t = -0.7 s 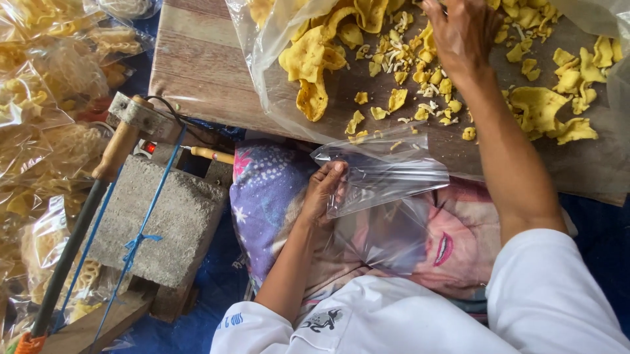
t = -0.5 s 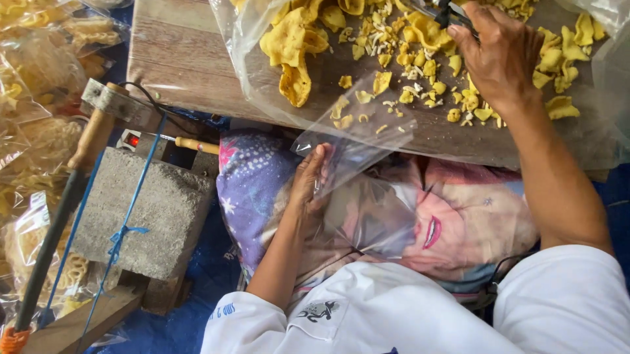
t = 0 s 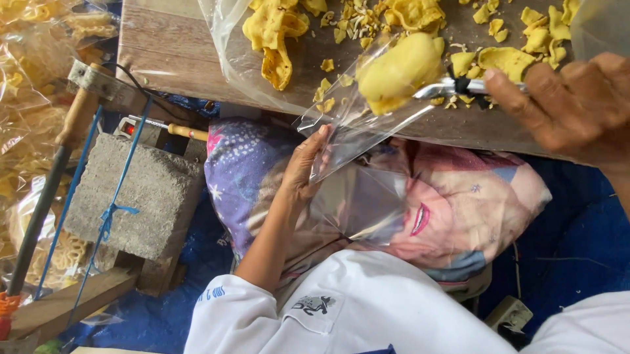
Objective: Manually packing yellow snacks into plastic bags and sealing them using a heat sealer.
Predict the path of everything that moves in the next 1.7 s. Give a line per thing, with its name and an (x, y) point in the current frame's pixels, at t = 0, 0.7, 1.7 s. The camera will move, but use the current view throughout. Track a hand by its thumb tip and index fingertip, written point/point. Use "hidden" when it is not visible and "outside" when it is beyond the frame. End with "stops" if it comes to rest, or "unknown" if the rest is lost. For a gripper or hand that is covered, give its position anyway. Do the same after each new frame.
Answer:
clear plastic bag: (362, 113) (376, 211) (392, 80)
metal tongs with black tie: (459, 87) (440, 140) (526, 29)
large curled yellow cracker: (401, 71) (364, 219) (379, 103)
left hand: (322, 130)/(333, 129) (348, 205)/(390, 171) (388, 128)/(368, 52)
right hand: (508, 76)/(493, 61) (474, 139)/(480, 109) (536, 24)/(559, 18)

